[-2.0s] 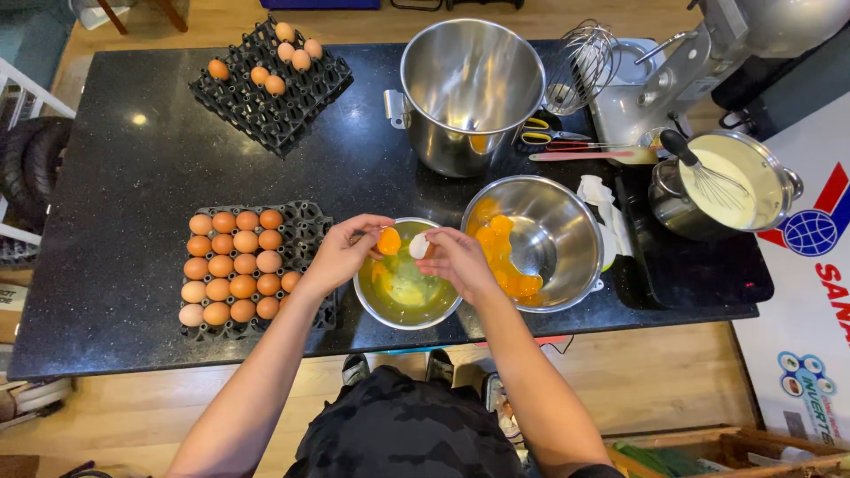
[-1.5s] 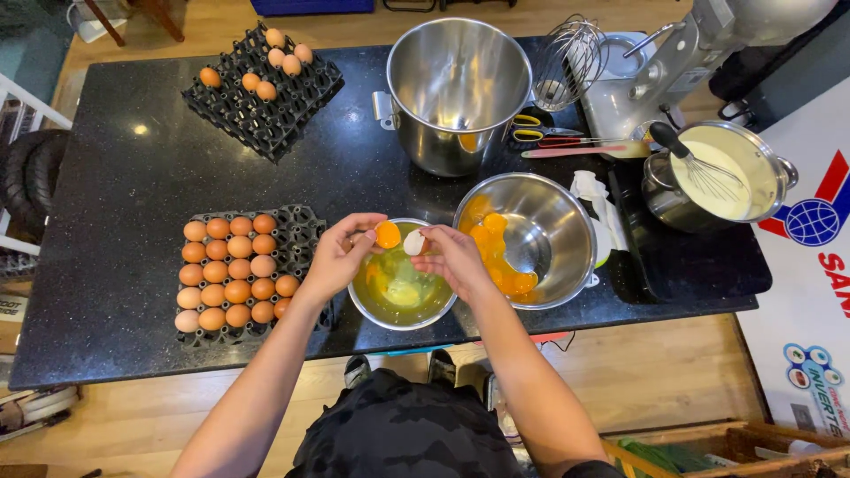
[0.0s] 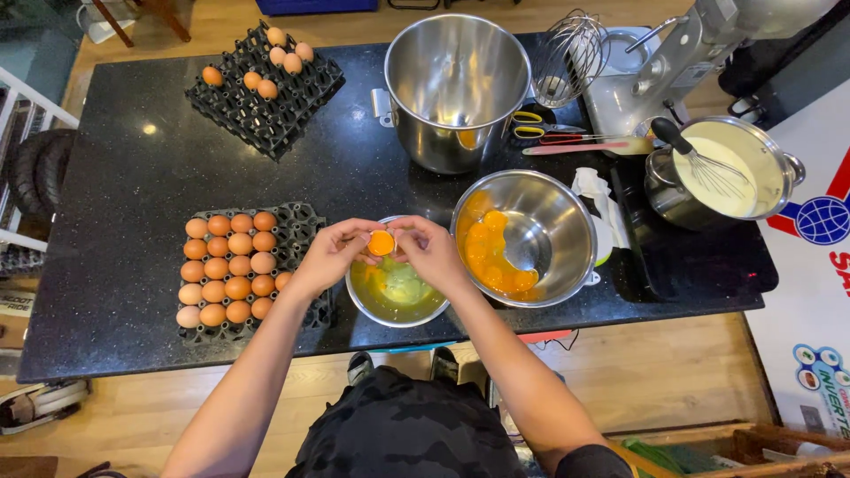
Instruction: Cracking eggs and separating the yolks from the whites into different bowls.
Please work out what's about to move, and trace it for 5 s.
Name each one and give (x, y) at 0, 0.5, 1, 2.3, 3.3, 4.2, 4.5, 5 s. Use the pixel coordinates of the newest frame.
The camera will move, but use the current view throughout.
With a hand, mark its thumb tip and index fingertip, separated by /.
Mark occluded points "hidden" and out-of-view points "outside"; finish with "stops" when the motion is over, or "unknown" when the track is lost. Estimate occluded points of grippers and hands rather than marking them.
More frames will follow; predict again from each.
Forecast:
cracked brown egg: (382, 243) (406, 238) (453, 233) hidden hidden hidden hidden hidden
brown egg: (283, 281) (283, 281) (283, 281) (287, 290) (400, 283) (390, 270) (392, 267) (383, 253)
left hand: (369, 234)/(383, 229) (394, 230)/(408, 225) (443, 227)/(458, 217) (287, 300)/(292, 274) (382, 296)/(378, 271) (385, 279)/(384, 257) (380, 274)/(383, 259) (364, 262)/(368, 246)
right hand: (398, 231)/(390, 225) (462, 227)/(453, 222) (542, 228)/(531, 221) (557, 359)/(571, 351) (408, 299)/(402, 269) (390, 280)/(394, 257) (395, 278)/(400, 255) (413, 257)/(410, 237)

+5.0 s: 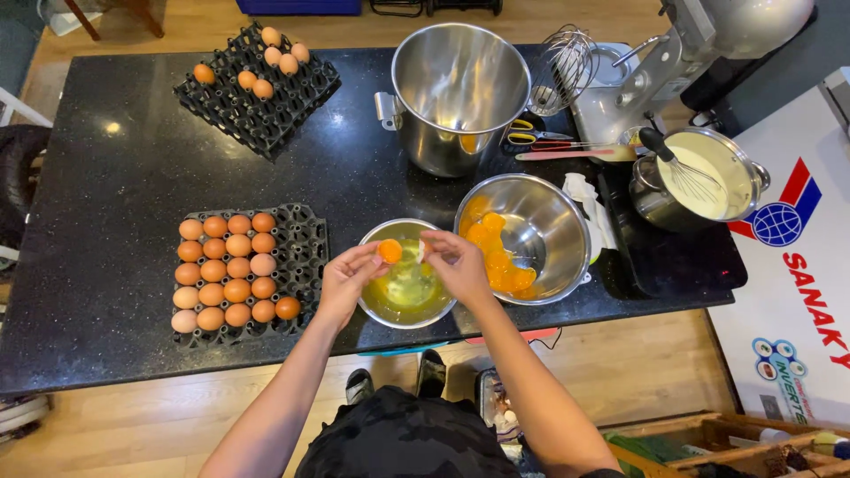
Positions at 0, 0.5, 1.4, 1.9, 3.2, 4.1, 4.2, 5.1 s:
brown egg: (397, 251) (406, 250) (415, 241) (400, 238) (415, 240) (448, 238) (467, 237) (525, 264)
left hand: (377, 261)/(380, 244) (392, 258)/(390, 239) (395, 251)/(389, 234) (388, 246)/(384, 230) (384, 250)/(376, 232) (382, 259)/(377, 245) (383, 262)/(377, 247) (488, 273)/(473, 239)
right hand: (426, 254)/(423, 235) (421, 257)/(417, 240) (431, 243)/(428, 227) (420, 242)/(418, 224) (422, 257)/(424, 228) (452, 254)/(459, 227) (471, 252)/(480, 227) (511, 276)/(533, 253)

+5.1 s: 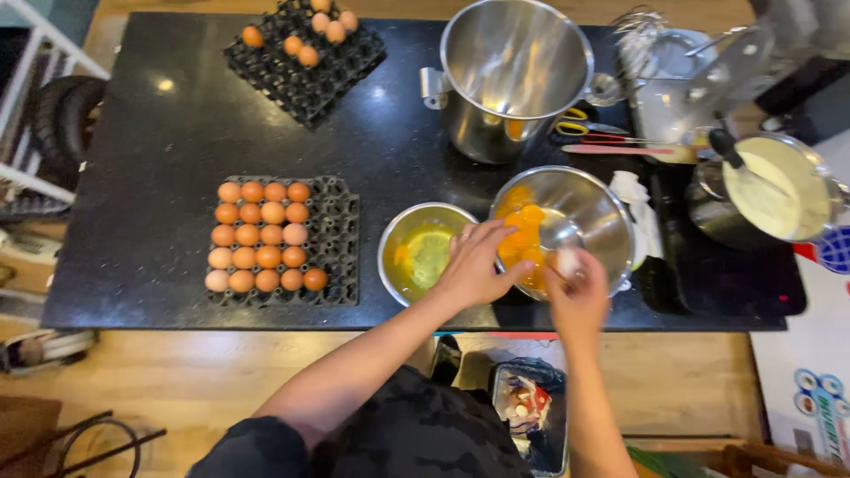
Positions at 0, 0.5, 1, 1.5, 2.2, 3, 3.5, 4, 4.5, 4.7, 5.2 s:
brown egg: (315, 279) (313, 276) (429, 284) (460, 275) (434, 257) (435, 249) (436, 240) (433, 238) (449, 241) (458, 242) (448, 234)
left hand: (526, 267)/(513, 229) (307, 293)/(315, 261) (435, 296)/(421, 260) (415, 272)/(404, 252) (428, 268)/(427, 249) (426, 254)/(426, 238) (422, 250)/(423, 226) (419, 246)/(423, 221) (427, 246)/(440, 225) (421, 231)/(436, 210) (433, 246)/(438, 222)
right hand: (547, 272)/(573, 250) (571, 359)/(596, 341) (437, 307)/(435, 278) (462, 290)/(460, 266) (433, 270)/(440, 245) (433, 260)/(439, 235) (451, 246)/(453, 223) (466, 242)/(461, 228) (466, 236)/(459, 230) (468, 236)/(464, 228) (458, 231)/(463, 221)

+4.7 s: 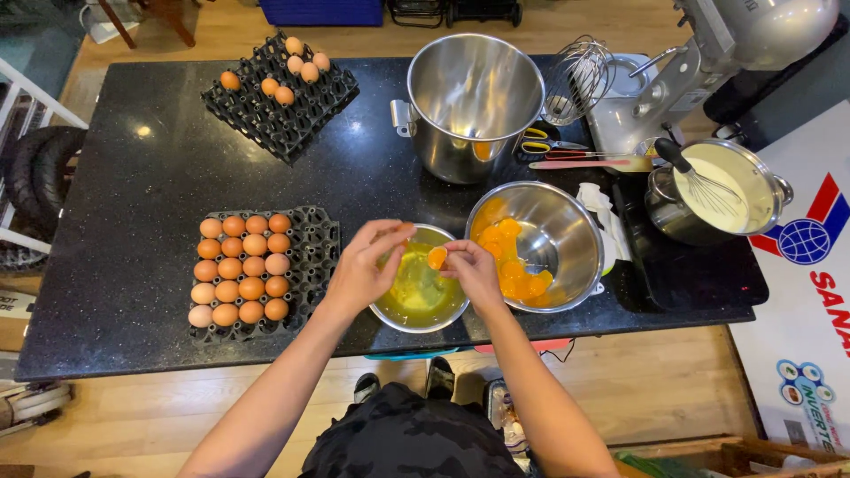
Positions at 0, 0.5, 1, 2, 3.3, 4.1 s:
brown egg: (436, 258) (427, 251) (415, 247) (429, 253) (587, 369) hidden
brown egg: (279, 223) (279, 223) (279, 223) (279, 223) (279, 223) (398, 278)
left hand: (400, 250)/(412, 229) (415, 265)/(418, 242) (403, 257)/(406, 236) (395, 264)/(398, 243) (385, 245)/(379, 225) (400, 284)/(391, 268)
right hand: (449, 254)/(445, 247) (437, 249)/(442, 239) (448, 249)/(447, 245) (443, 240)/(432, 242) (597, 372)/(584, 362) (429, 308)/(436, 281)

